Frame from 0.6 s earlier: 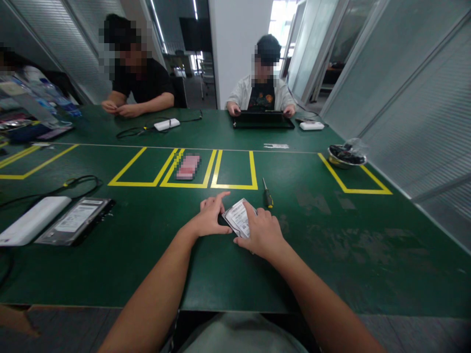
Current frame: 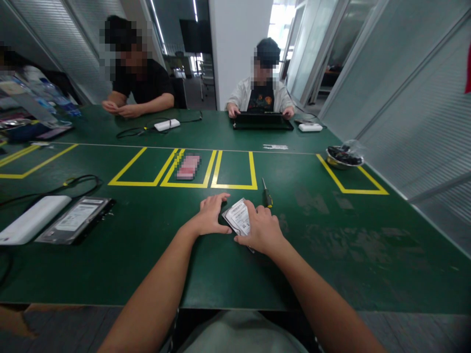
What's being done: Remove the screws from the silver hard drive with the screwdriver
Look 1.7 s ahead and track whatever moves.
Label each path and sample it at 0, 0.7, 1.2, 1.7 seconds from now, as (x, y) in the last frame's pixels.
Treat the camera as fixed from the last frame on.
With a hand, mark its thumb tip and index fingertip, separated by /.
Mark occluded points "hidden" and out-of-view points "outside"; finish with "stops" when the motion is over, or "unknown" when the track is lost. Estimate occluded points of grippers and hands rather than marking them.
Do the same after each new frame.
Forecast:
silver hard drive with white label: (242, 222) (242, 221) (243, 221) (257, 218)
right hand: (238, 238)/(246, 201) (237, 237)/(246, 202) (239, 236)/(248, 201) (253, 233)/(262, 199)

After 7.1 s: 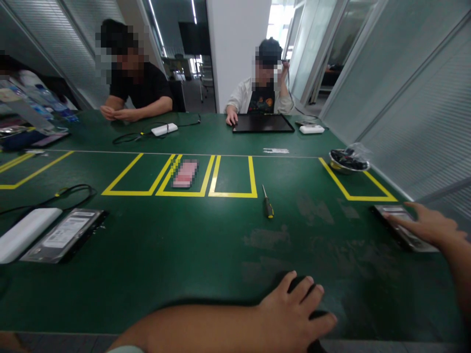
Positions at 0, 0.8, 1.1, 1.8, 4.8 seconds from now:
left hand: (319, 350)/(337, 317) (323, 349)/(337, 314) (323, 350)/(337, 315) (319, 347)/(336, 315) (319, 337)/(334, 313)
right hand: (385, 210)/(407, 204) (374, 203)/(377, 207) (374, 204)/(378, 208) (373, 204)/(374, 201) unknown

